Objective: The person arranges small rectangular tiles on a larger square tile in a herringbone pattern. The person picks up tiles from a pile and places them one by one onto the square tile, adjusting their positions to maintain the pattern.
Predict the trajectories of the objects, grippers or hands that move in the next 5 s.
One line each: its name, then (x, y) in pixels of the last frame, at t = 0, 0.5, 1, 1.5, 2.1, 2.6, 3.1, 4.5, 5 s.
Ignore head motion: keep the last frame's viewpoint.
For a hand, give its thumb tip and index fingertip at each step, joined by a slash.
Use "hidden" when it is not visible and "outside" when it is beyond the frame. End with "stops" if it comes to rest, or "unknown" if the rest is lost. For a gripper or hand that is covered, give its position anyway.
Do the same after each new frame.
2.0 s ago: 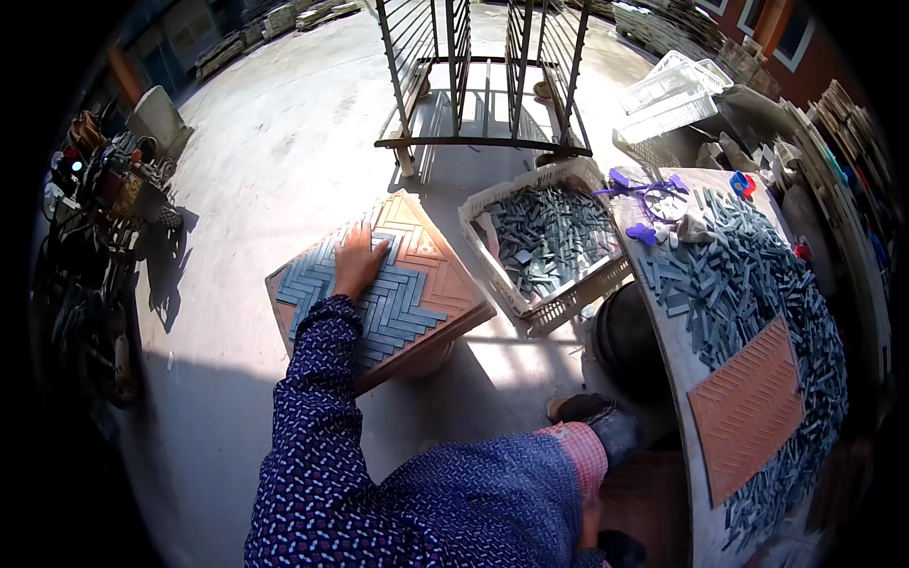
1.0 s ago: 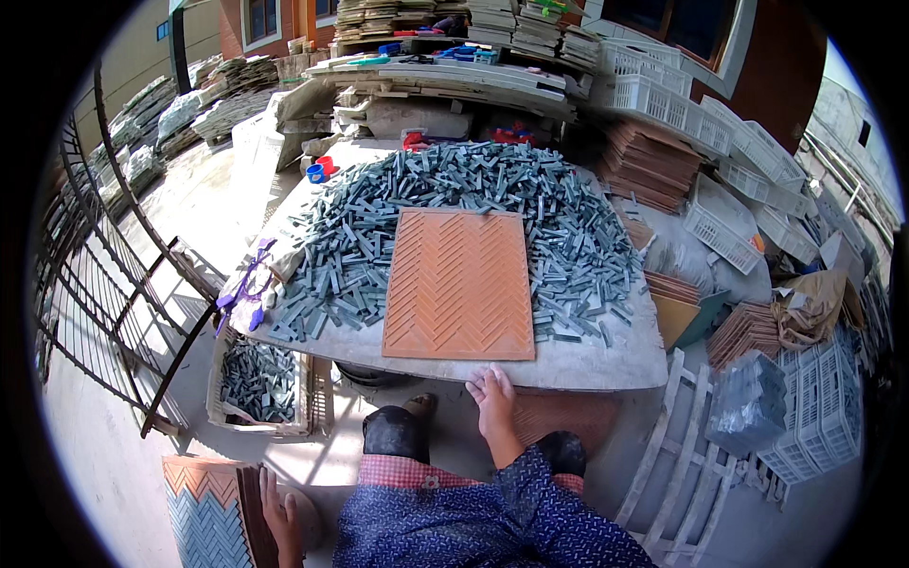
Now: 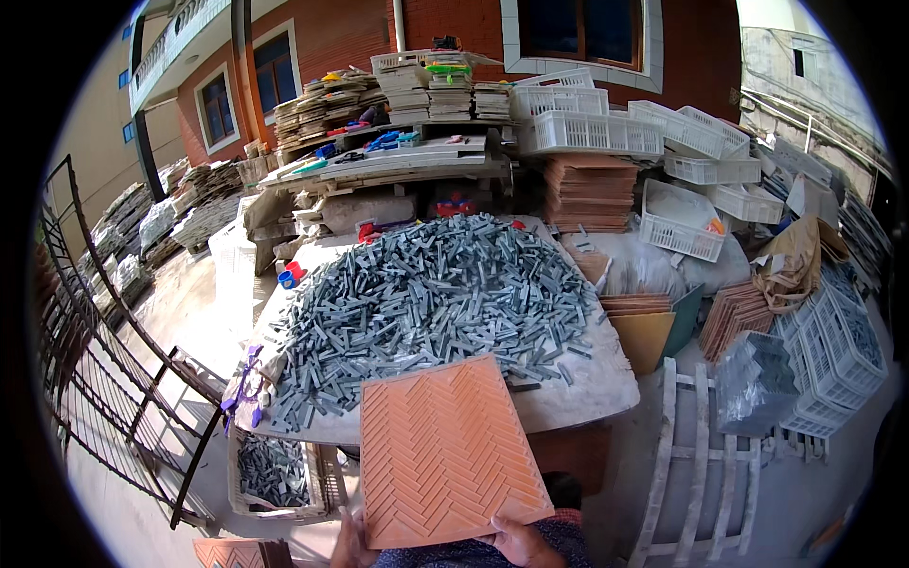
orange herringbone mold tray: (447, 452) (467, 481) (470, 471) (472, 460) (468, 443) (469, 445) (466, 443) (464, 445) (466, 455)
left hand: (387, 527)/(383, 508) (392, 529)/(392, 519) (421, 477)/(408, 446) (471, 413)/(460, 384) (470, 417)/(459, 388) stops
right hand: (493, 516)/(485, 497) (556, 530)/(553, 520) (529, 537)/(531, 526) (524, 372)/(543, 347) (506, 306)/(530, 276) (510, 315)/(526, 293) (508, 289)/(523, 253) (491, 326)/(503, 301) (507, 313)/(521, 304)

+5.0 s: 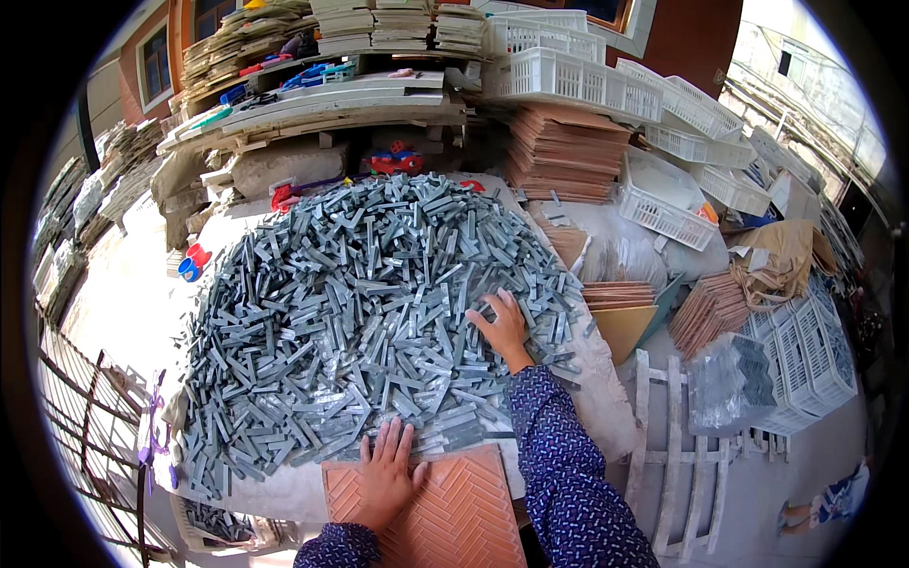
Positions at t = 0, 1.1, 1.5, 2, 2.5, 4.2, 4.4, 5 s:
orange herringbone mold tray: (426, 517) (431, 516) (431, 516) (431, 516) (429, 544) stops
left hand: (425, 466)/(408, 428) (400, 436)/(386, 404) (437, 334)/(422, 314) (406, 367)/(403, 358) (386, 519)/(381, 507) (348, 419)/(347, 410) (337, 426)/(311, 397) (346, 425)/(344, 405)
right hand: (466, 314)/(483, 298) (439, 331)/(451, 302) (450, 329)/(469, 310) (414, 380)/(423, 351) (410, 467)/(414, 418) (423, 561)/(423, 537) stops

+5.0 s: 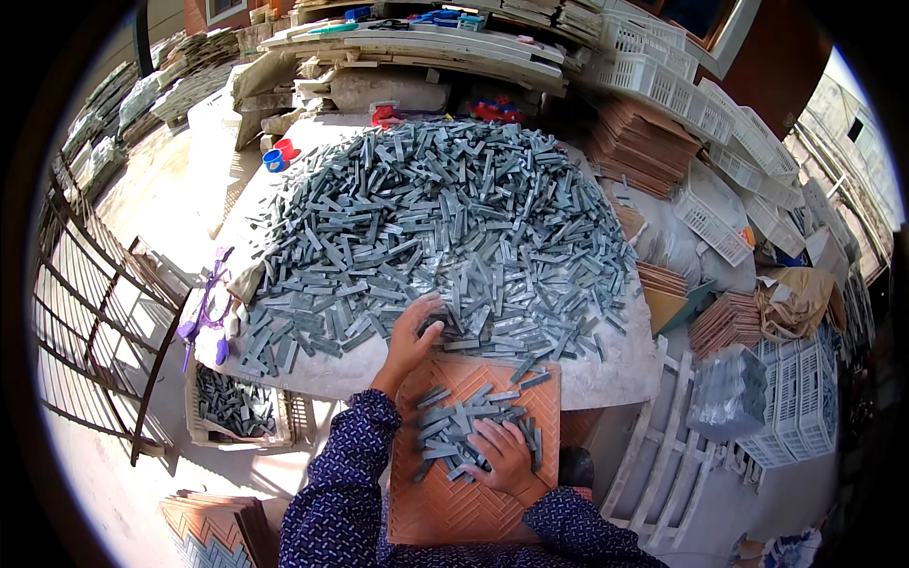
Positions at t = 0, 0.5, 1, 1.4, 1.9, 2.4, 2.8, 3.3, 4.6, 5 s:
left hand: (431, 321)/(433, 303) (430, 323)/(417, 304) (464, 442)/(466, 430) (458, 445)/(459, 405) (451, 437)/(455, 411) (412, 336)/(404, 326) (434, 428)/(438, 393) (455, 367)/(462, 334) (461, 460)/(445, 422) (419, 504)/(416, 495)
right hand: (463, 464)/(471, 437) (472, 329)/(495, 293) (489, 439)/(489, 414) (478, 453)/(490, 419) (462, 457)/(467, 422) (456, 505)/(452, 477) (454, 493)/(451, 467) (464, 390)/(467, 379) (516, 481)/(525, 455) (521, 485)/(530, 475)

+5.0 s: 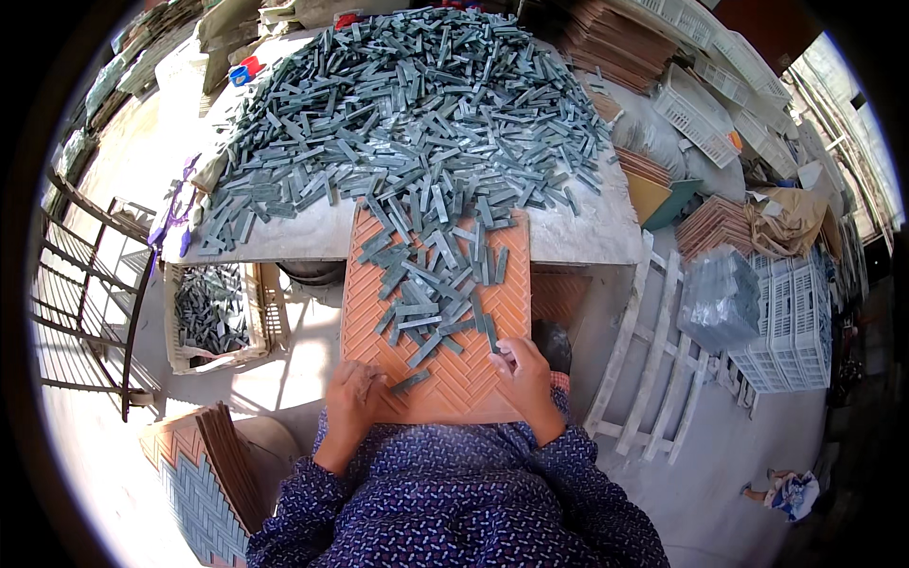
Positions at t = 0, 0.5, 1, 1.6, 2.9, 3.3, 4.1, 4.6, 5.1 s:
small gray-green tile strip: (491, 334) (505, 366) (509, 388) (504, 384) hidden (508, 381) stops
small gray-green tile strip: (411, 382) (412, 383) (463, 388) (478, 385) stops
small gray-green tile strip: (477, 312) (477, 312) (477, 312) (477, 312) (477, 312) (495, 330) (507, 371) stops
small gray-green tile strip: (452, 345) (452, 345) (452, 345) (452, 345) (451, 343) (462, 327) (483, 362) (479, 369) (479, 369)
left hand: (380, 380)/(375, 369) (402, 394)/(399, 377) (449, 404)/(448, 388) (462, 403)/(459, 389) (458, 371)/(457, 360) (446, 346)/(444, 330) (467, 378)/(467, 364) (460, 372)/(466, 358) (457, 388)/(467, 369)
right hand: (495, 356)/(503, 342) (510, 380)/(515, 363) (512, 401)/(518, 384) (506, 397)/(510, 383) (490, 362)/(498, 349) (491, 349)/(499, 332) (510, 387)/(514, 372) (501, 362)/(502, 350) (506, 359)/(502, 347)

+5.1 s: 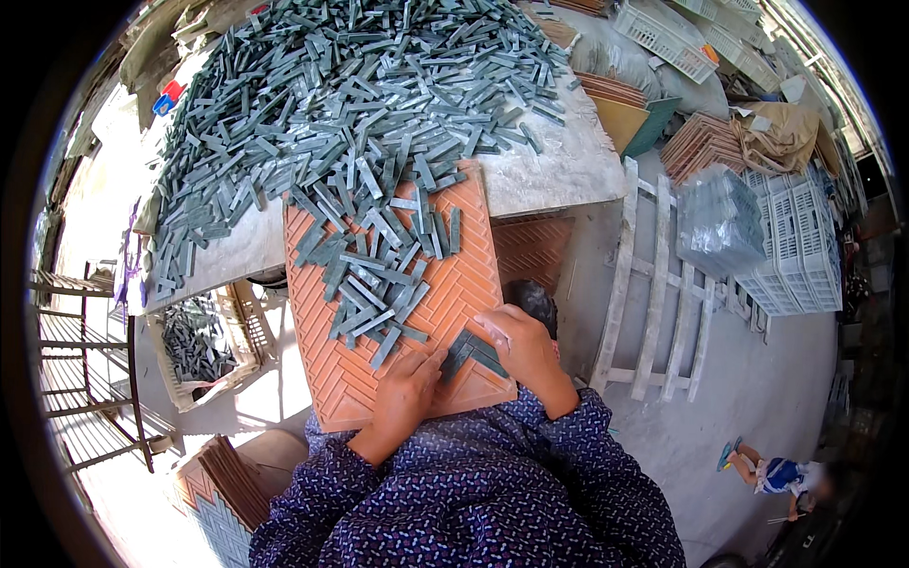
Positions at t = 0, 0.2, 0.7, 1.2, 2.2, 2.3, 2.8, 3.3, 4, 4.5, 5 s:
small gray-green tile strip: (385, 348) (385, 348) (386, 346) (430, 351) (447, 340) stops
small gray-green tile strip: (413, 334) (413, 334) (406, 329) (501, 346) (484, 335) (480, 334) (483, 337) stops
small gray-green tile strip: hidden hidden hidden (448, 297) (448, 297) (448, 297) (449, 291) (500, 331) (487, 320) stops
left hand: (437, 375)/(444, 353) (434, 371)/(437, 353) (382, 364)/(372, 347) (420, 369)/(415, 357) (435, 359)/(436, 341) (438, 360)/(441, 338) (431, 348)/(430, 330) (438, 294)/(422, 265) (435, 341)/(431, 323) (435, 341)/(436, 327) (435, 334)/(438, 320)
right hand: (486, 334)/(478, 321) (484, 336)/(476, 324) (419, 343)/(418, 324) (505, 354)/(506, 337) (490, 344)/(492, 332) (490, 343)/(490, 331) (445, 302)/(453, 280) (499, 339)/(499, 320) (490, 327)/(489, 310) stops

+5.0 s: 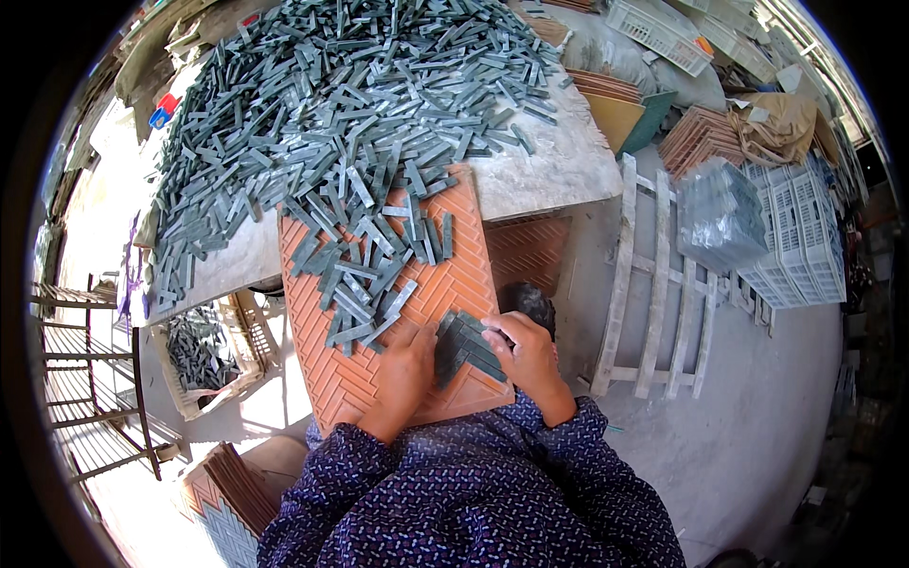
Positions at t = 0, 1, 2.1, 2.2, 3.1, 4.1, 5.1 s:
left hand: (431, 340)/(434, 325) (416, 256)/(408, 247) (425, 324)/(424, 313) (428, 324)/(427, 312) (403, 245)/(408, 238) (420, 310)/(420, 305) (428, 321)/(430, 305)
right hand: (489, 333)/(489, 319) (457, 247)/(468, 232) (478, 318)/(478, 302) (479, 316)/(478, 299) (458, 259)/(449, 248) (481, 312)/(478, 300) (476, 275)/(478, 262)

